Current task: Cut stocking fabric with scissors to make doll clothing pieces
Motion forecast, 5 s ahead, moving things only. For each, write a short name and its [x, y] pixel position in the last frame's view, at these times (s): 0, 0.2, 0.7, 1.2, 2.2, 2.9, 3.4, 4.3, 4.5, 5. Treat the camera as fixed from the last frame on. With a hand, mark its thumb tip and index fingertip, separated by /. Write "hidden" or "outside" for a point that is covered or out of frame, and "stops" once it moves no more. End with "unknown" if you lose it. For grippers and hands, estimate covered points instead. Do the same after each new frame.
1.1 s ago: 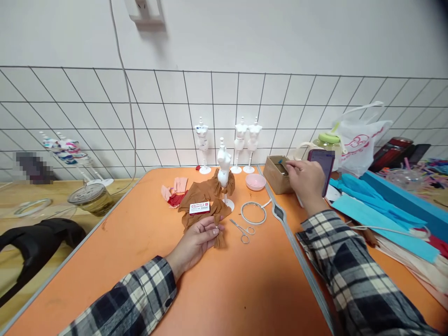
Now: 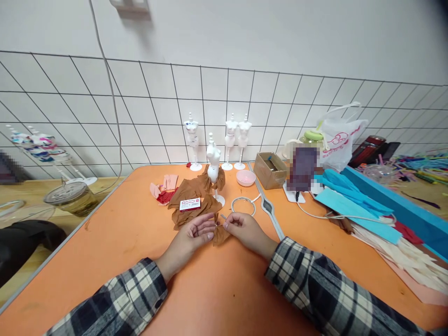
small brown stocking fabric piece: [221, 232] [217, 238] [222, 236] [210, 233] [213, 222] [215, 224] [215, 225] [214, 224] [214, 223] [219, 230]
left hand: [214, 234]/[213, 216] [218, 234]/[217, 234] [219, 235]/[219, 234] [218, 235]/[217, 233] [215, 228]/[215, 238] [217, 232]/[217, 242] [221, 238]/[218, 245] [216, 231]/[220, 237] [212, 230]/[215, 237] [213, 226]/[207, 212]
right hand: [223, 225]/[227, 230] [221, 228]/[225, 233] [219, 230]/[221, 230] [220, 232]/[218, 226] [226, 235]/[215, 237] [225, 235]/[221, 234] [220, 236]/[223, 234] [226, 223]/[228, 218] [229, 229]/[223, 218] [224, 226]/[223, 226]

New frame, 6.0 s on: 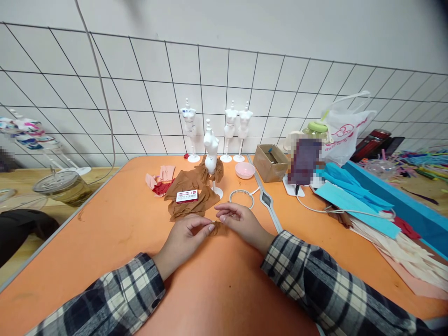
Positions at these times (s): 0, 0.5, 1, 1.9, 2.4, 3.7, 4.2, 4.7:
small brown stocking fabric piece: [219, 228] [220, 229] [221, 222] [213, 228] [218, 229] [201, 263] stops
thin white tape roll: [241, 200] [241, 200] [241, 200] [241, 200] [241, 200] [235, 212] [229, 218] [224, 226]
left hand: [214, 227]/[216, 229] [216, 231]/[214, 235] [211, 222]/[212, 218] [210, 224]/[213, 217] [210, 225]/[202, 237] [231, 223]/[231, 221] [233, 211]/[229, 210] [229, 208]/[229, 210]
right hand: [219, 219]/[215, 213] [219, 219]/[219, 221] [222, 212]/[224, 213] [216, 225]/[218, 226] [220, 225]/[219, 226] [239, 204]/[242, 199] [240, 205]/[237, 206] [233, 209]/[234, 211]

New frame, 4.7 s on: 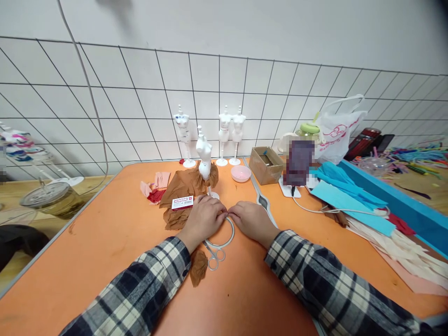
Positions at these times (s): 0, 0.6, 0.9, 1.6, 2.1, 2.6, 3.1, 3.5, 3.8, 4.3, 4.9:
thin white tape roll: [221, 232] [221, 236] [213, 228] [222, 221] [226, 216] [228, 216] [227, 217] [228, 217] [230, 214] [232, 206] [231, 207]
left hand: [226, 214]/[226, 215] [225, 215]/[227, 218] [213, 206]/[214, 208] [214, 206]/[216, 195] [223, 212]/[228, 203] [228, 219]/[235, 207] [228, 220]/[232, 218] [231, 229]/[237, 232] [231, 222]/[236, 221] [206, 214]/[209, 218] [205, 212]/[210, 221]
right hand: [230, 215]/[231, 217] [233, 214]/[232, 217] [219, 241]/[207, 223] [231, 234]/[220, 202] [234, 207]/[249, 179] [238, 203]/[241, 186] [243, 210]/[241, 196] [241, 213]/[241, 197] [246, 201]/[247, 182] [234, 218]/[228, 194] [221, 235]/[212, 211]

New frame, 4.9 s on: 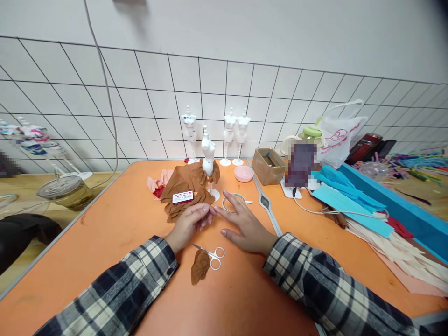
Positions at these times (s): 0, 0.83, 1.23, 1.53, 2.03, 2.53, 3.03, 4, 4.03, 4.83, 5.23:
left hand: [210, 207]/[214, 216] [219, 213]/[219, 215] [217, 211]/[216, 203] [211, 206]/[213, 213] [215, 209]/[216, 216] [214, 212]/[216, 217] [212, 212]/[214, 217] stops
right hand: [224, 230]/[216, 207] [223, 230]/[215, 208] [227, 220]/[220, 201] [225, 223]/[218, 203] [223, 230]/[214, 210] [229, 228]/[214, 212] [228, 230]/[213, 211] [226, 233]/[213, 210] [226, 233]/[213, 209] [226, 234]/[214, 211] [222, 236]/[214, 207]

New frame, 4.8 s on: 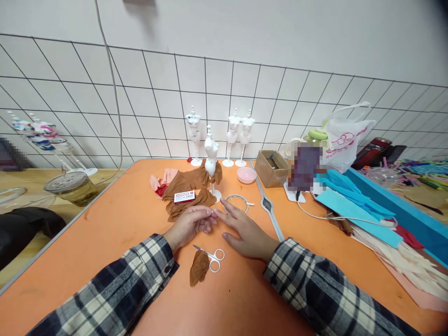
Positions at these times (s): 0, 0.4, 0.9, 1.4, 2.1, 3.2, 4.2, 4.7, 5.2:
short white tape strip: [214, 212] [214, 209] [216, 209] [216, 210] [220, 210] [225, 225] hidden hidden hidden
left hand: [214, 213]/[215, 217] [214, 211]/[215, 215] [214, 211]/[215, 215] [214, 212]/[215, 217] [216, 213]/[216, 219] [226, 228]/[226, 235] [227, 220]/[227, 228] [224, 219]/[227, 221] [206, 213]/[211, 214]
right hand: [227, 236]/[215, 212] [223, 238]/[216, 208] [222, 233]/[219, 203] [225, 227]/[225, 197] [230, 225]/[232, 192] [227, 221]/[240, 190] [280, 161]/[282, 144] [287, 160]/[297, 143] [224, 234]/[223, 200]

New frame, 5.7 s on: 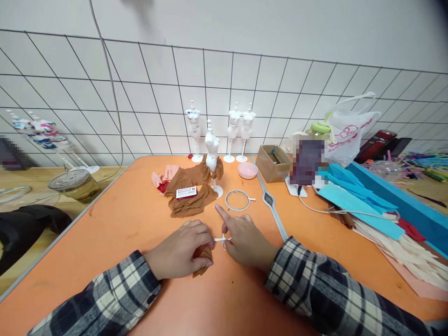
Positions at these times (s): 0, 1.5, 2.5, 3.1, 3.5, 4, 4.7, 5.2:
small brown stocking fabric piece: [203, 261] [212, 231] [209, 228] [211, 235] [213, 238] [214, 246] [211, 237] [212, 243]
small white scissors: [221, 240] hidden [221, 229] hidden hidden hidden hidden hidden
left hand: [211, 263]/[212, 253] [210, 227]/[210, 219] [209, 221]/[207, 219] [214, 227]/[211, 226] [216, 230]/[213, 230] [219, 237]/[218, 236] [213, 228]/[215, 216] [216, 236]/[223, 218]
right hand: [229, 241]/[217, 207] [217, 248]/[210, 216] [218, 245]/[212, 217] [224, 233]/[215, 225] [225, 229]/[217, 225] [224, 235]/[214, 233] [233, 230]/[219, 232] [220, 237]/[212, 230]

